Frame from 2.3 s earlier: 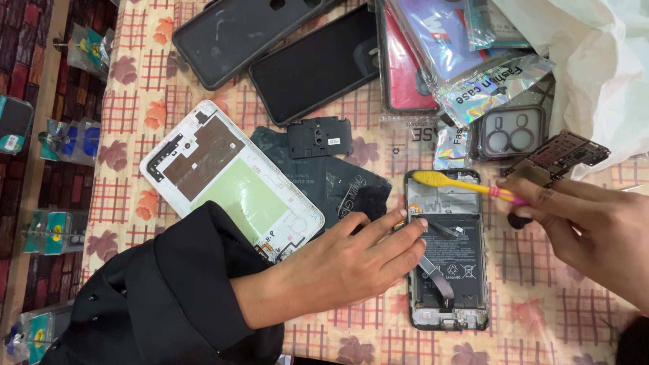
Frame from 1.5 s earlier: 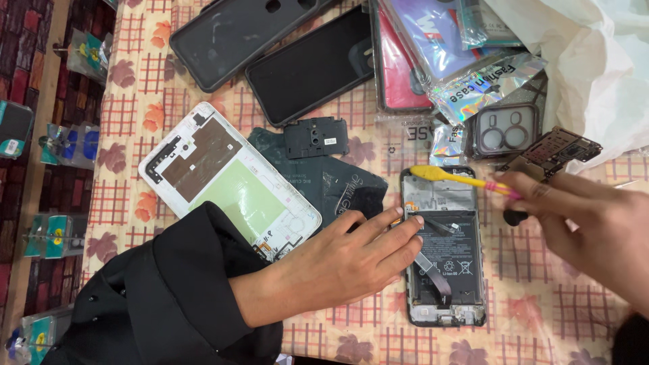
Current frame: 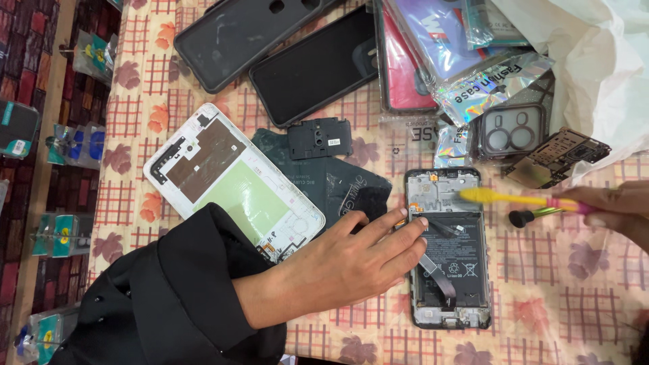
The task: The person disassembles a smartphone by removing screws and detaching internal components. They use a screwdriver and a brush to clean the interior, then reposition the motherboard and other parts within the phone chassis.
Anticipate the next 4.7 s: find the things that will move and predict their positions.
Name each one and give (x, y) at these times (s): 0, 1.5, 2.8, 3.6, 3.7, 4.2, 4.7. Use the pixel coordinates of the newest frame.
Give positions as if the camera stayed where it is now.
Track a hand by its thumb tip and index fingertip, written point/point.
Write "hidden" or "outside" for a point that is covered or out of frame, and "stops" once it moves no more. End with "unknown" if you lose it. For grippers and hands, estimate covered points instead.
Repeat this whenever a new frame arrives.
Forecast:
yellow and pink toothbrush: (564, 204) (510, 220) (508, 214) (518, 197) (519, 192) (535, 190) (539, 189)
right hand: (563, 219)/(540, 200) (541, 223)/(522, 199) (543, 219)/(521, 201) (541, 212)/(521, 185) (545, 214)/(519, 189) (560, 202)/(540, 180) (565, 201)/(544, 178)

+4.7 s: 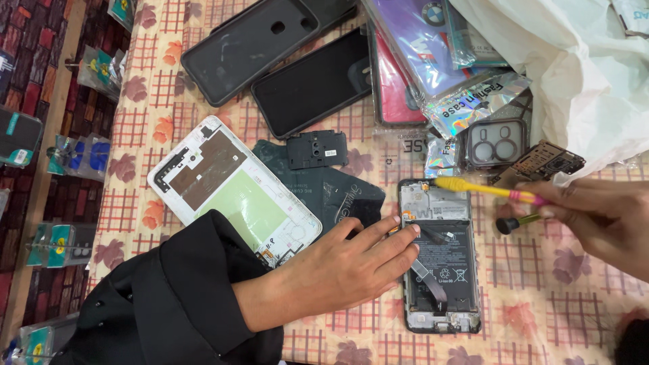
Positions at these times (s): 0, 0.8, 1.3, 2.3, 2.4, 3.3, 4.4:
yellow and pink toothbrush: (523, 197) (538, 200) (527, 216) (525, 220) (542, 230) (595, 236) (610, 242)
phone motherboard: (538, 167) (538, 167) (538, 167) (538, 167) (538, 167) (538, 167) (560, 159)
left hand: (392, 277)/(409, 246) (394, 278)/(409, 246) (394, 279)/(410, 246) (393, 281)/(409, 249) (394, 280)/(409, 248) (393, 281)/(408, 249) (328, 178)/(323, 141)
right hand: (548, 208)/(527, 187) (552, 210)/(538, 186) (561, 213)/(535, 216) (549, 227)/(527, 202) (565, 234)/(542, 214) (553, 231)/(562, 216) (570, 167)/(587, 161)

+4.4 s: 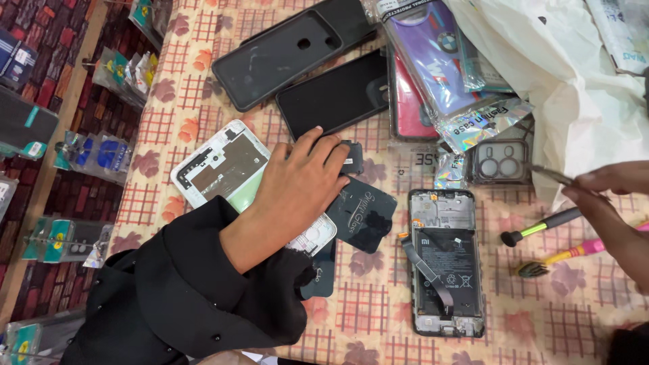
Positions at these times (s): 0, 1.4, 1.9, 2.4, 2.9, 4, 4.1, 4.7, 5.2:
phone motherboard: (556, 176) (434, 205) (436, 212) (437, 208) (437, 207) (435, 210) (435, 210) (437, 217) (433, 210)
left hand: (344, 182)/(342, 147) (373, 216)/(381, 200) (398, 271)/(409, 260) (395, 271)/(399, 262) (393, 267)/(405, 253) (401, 271)/(424, 258) (402, 270)/(423, 257) (404, 271)/(417, 253) (403, 273)/(416, 252)
right hand: (564, 184)/(579, 179) (461, 215)/(430, 187) (459, 229)/(433, 200) (468, 223)/(452, 207) (465, 235)/(446, 201) (463, 207)/(452, 184) (464, 204)/(453, 183) (467, 230)/(452, 186) (463, 241)/(445, 217)

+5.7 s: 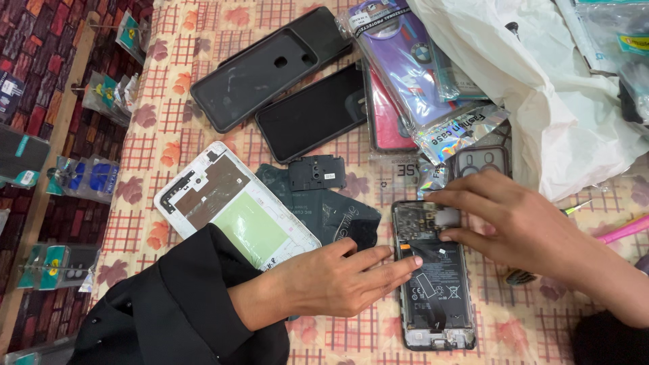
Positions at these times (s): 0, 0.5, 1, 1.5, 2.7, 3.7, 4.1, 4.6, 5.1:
phone motherboard: (427, 218) (442, 241) (425, 226) (419, 218) (428, 221) stops
left hand: (391, 288)/(403, 266) (390, 289)/(406, 269) (391, 287)/(407, 268) (389, 287)/(407, 267) (383, 265)/(403, 243) stops
right hand: (448, 237)/(430, 197) (477, 236)/(464, 220) (431, 216)/(425, 196) (422, 219)/(403, 199) (455, 260)/(442, 242) (466, 256)/(450, 233) (470, 255)/(461, 238) (469, 260)/(452, 244) (468, 257)/(449, 240)

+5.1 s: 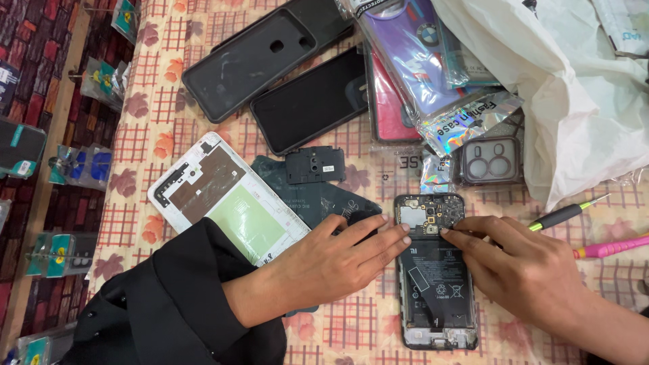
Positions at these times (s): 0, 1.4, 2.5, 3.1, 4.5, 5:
black and green screwdriver: (554, 218) (554, 218) (554, 218) (554, 218) (544, 203) (523, 221)
black plastic motherboard cover: (315, 165) (315, 165) (315, 165) (315, 165) (321, 167) (355, 193)
left hand: (376, 262)/(403, 238) (375, 268)/(403, 233) (376, 261)/(386, 233) (375, 265)/(403, 229) (321, 189)/(322, 158) (364, 221)/(358, 187)
right hand: (469, 252)/(449, 235) (417, 293)/(410, 266) (423, 268)/(417, 233) (533, 229)/(502, 210) (511, 229)/(574, 194) (497, 232)/(561, 215)

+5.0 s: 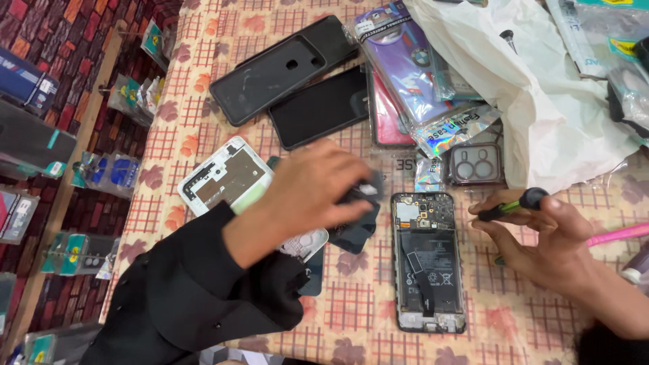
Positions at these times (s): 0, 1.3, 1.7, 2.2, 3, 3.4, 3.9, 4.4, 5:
black and green screwdriver: (507, 208) (511, 226) (514, 225) (510, 217) (505, 228) (501, 231) (493, 245) (488, 251) (489, 251)
black plastic motherboard cover: (360, 187) (431, 211) (429, 212) (427, 208) stops
left hand: (367, 209)/(363, 178) (433, 223)/(435, 207) (422, 218)/(430, 203) (415, 215)/(416, 200) (332, 193)/(327, 191) (340, 182)/(345, 178) (338, 189)/(340, 181) (327, 191)/(332, 178) (332, 177)/(330, 180)
right hand: (487, 224)/(538, 200) (478, 237)/(517, 228) (480, 238)/(514, 224) (525, 233)/(495, 211) (484, 241)/(489, 221) (477, 240)/(519, 239) (514, 264)/(480, 226) (508, 278)/(478, 231) (500, 277)/(477, 232)

